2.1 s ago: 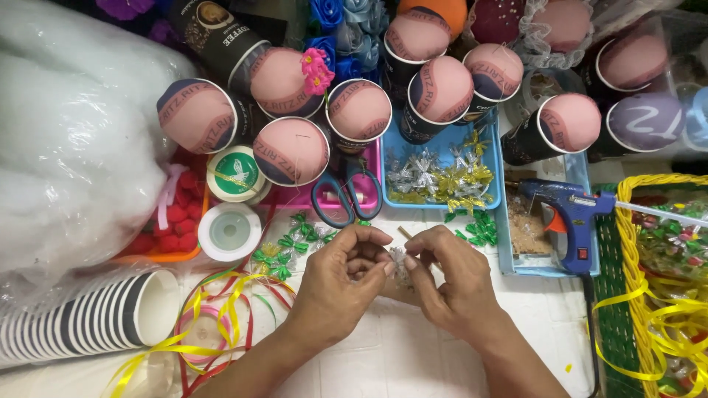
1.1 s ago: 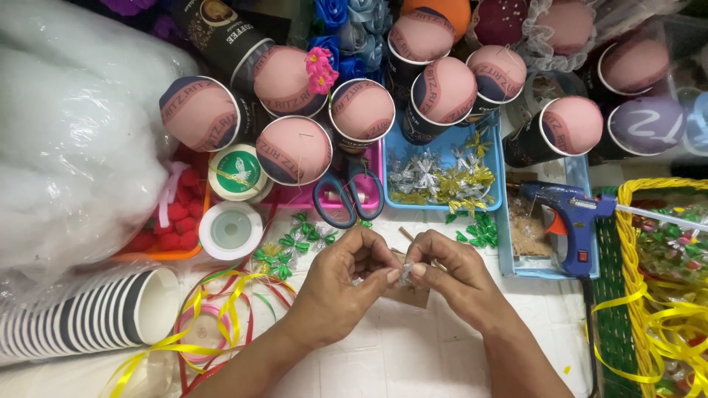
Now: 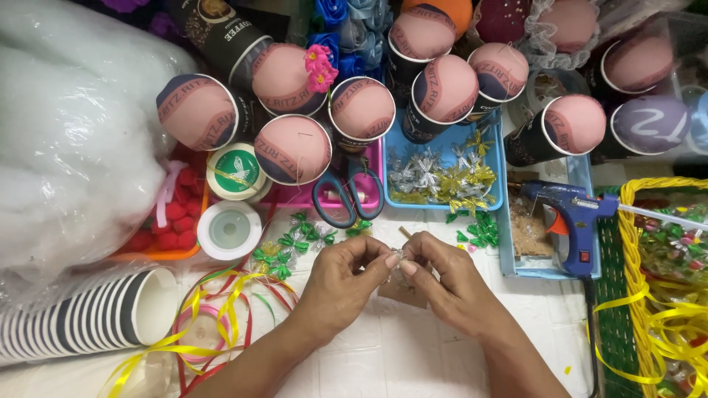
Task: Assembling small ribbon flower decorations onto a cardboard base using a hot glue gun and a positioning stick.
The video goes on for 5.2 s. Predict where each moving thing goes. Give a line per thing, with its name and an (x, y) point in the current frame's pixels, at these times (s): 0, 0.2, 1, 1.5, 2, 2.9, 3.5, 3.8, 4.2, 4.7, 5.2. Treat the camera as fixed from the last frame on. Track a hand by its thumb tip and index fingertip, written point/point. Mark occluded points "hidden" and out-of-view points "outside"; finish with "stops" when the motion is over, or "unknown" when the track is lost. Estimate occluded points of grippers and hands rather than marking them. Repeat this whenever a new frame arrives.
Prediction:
left hand: (396, 257)/(395, 268) (394, 254)/(392, 263) (385, 246)/(393, 246) (393, 266)/(394, 240) (388, 268)/(394, 240) (391, 254)/(389, 251) (394, 263)/(397, 265) (398, 259)/(397, 259) (397, 258)/(394, 259) (399, 260)/(395, 257) (401, 259)/(400, 253)

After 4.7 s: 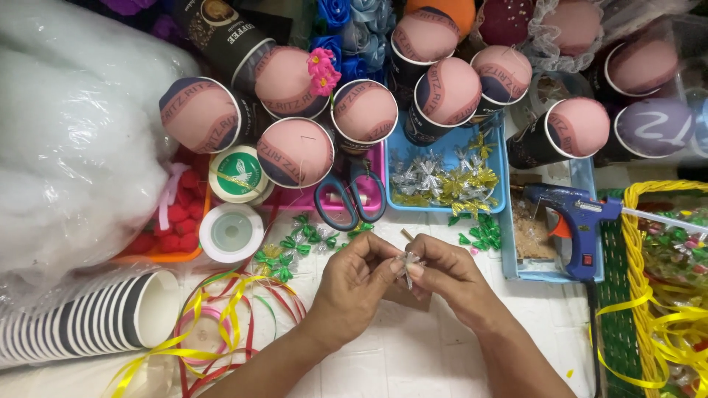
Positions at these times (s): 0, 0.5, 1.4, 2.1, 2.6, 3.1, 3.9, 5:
right hand: (409, 267)/(411, 276) (410, 262)/(414, 275) (414, 258)/(420, 267) (426, 256)/(415, 258) (418, 259)/(418, 266) (420, 260)/(417, 263) (416, 261)/(420, 269) (419, 254)/(417, 260)

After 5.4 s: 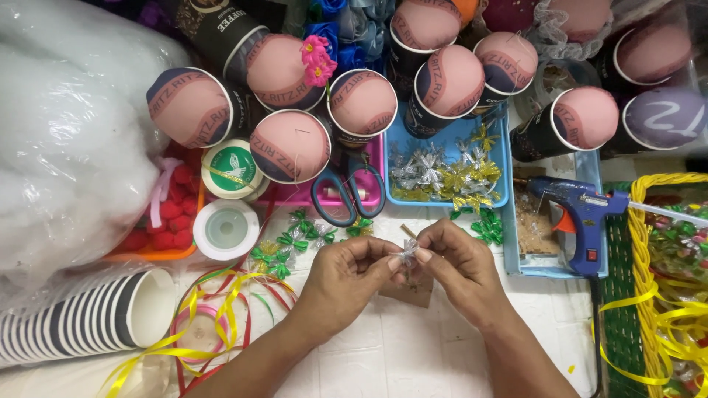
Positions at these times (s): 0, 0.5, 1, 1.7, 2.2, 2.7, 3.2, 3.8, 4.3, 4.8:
silver ribbon flower: (408, 254) (405, 258) (405, 258) (408, 269) (405, 247) (405, 254) (401, 255) (401, 255) (406, 274) (408, 280)
left hand: (400, 261)/(404, 258) (398, 257)/(401, 257) (391, 256)/(394, 267) (400, 265)/(402, 272) (391, 253)/(398, 252) (389, 253)/(395, 253) (394, 252)/(400, 249) (395, 249)/(396, 251) (401, 262)/(404, 261) (388, 272)/(396, 266)
right hand: (418, 251)/(418, 256) (412, 254)/(417, 268) (418, 250)/(411, 263) (410, 251)/(415, 260) (409, 254)/(405, 266) (399, 264)/(391, 267) (410, 260)/(415, 270) (409, 257)/(420, 274) (419, 269)/(416, 282) (430, 278)/(426, 283)

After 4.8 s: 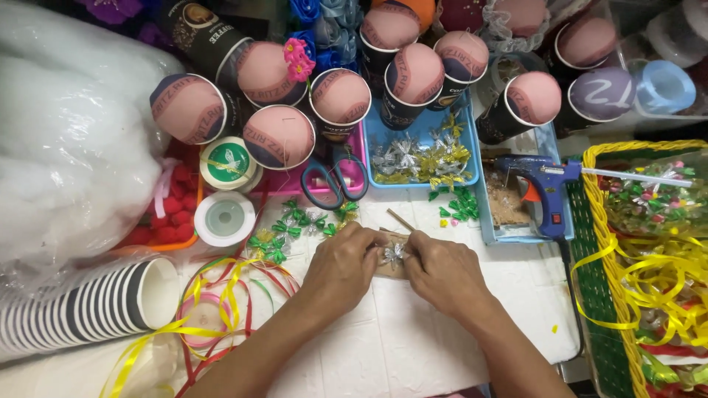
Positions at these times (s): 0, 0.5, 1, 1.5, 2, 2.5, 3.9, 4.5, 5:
blue hot glue gun: (542, 181) (542, 181) (544, 180) (552, 194) (561, 206) (617, 206) (480, 279) stops
left hand: (376, 247)/(383, 242) (382, 255)/(381, 248) (383, 255)/(382, 246) (380, 255)/(379, 247) (398, 247)/(402, 241) (528, 271)/(522, 237) (393, 257)/(386, 250) (395, 266)/(384, 250) (389, 260)/(384, 249)
right hand: (415, 252)/(413, 259) (413, 255)/(417, 256) (539, 207)/(562, 208) (539, 221)/(568, 215) (548, 232)/(561, 210) (591, 237)/(619, 209) (474, 295)/(478, 300) (471, 296)/(472, 295) (471, 294)/(485, 305)

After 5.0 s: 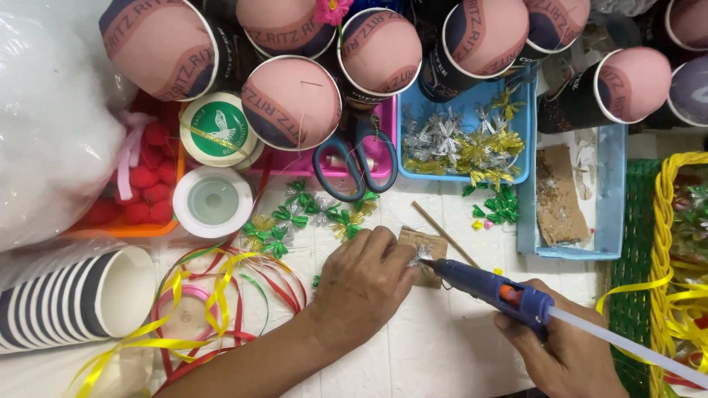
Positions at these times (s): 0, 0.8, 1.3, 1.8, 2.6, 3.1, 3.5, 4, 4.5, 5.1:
blue hot glue gun: (513, 300) (515, 299) (516, 304) (515, 299) (515, 295) (516, 299) (513, 302) (515, 299) (689, 266) (620, 216)
right hand: (500, 315)/(514, 329) (500, 315)/(515, 324) (499, 321)/(501, 309) (499, 316)/(508, 318) (500, 316)/(504, 311) (498, 315)/(514, 321) (495, 315)/(511, 324) (498, 315)/(511, 322) (647, 280)/(663, 270) (620, 256)/(646, 242)

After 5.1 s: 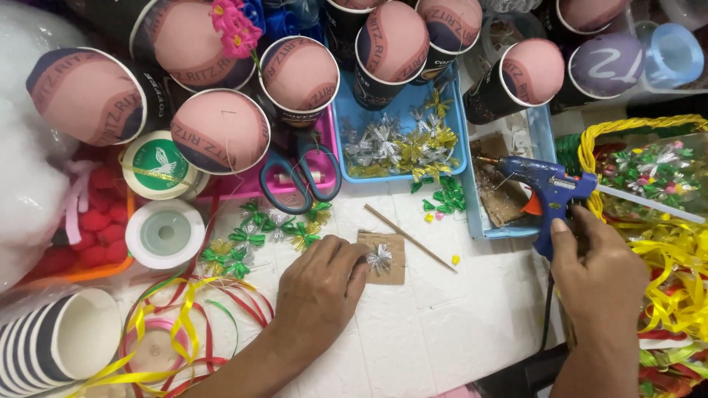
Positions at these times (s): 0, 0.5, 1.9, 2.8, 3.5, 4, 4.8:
green ribbon bow: hidden hidden hidden hidden (447, 205) (449, 210) (384, 261)
left hand: (362, 263)/(365, 250) (275, 249)/(276, 233) (310, 261)/(303, 257) (399, 193)/(406, 206) (435, 208)/(436, 209) (432, 218)/(437, 217) (376, 257)/(377, 263)
right hand: (558, 226)/(581, 209) (453, 279)/(445, 258) (458, 261)/(454, 250) (473, 262)/(469, 253) (477, 233)/(468, 212) (465, 213)/(453, 214) (402, 259)/(400, 271)

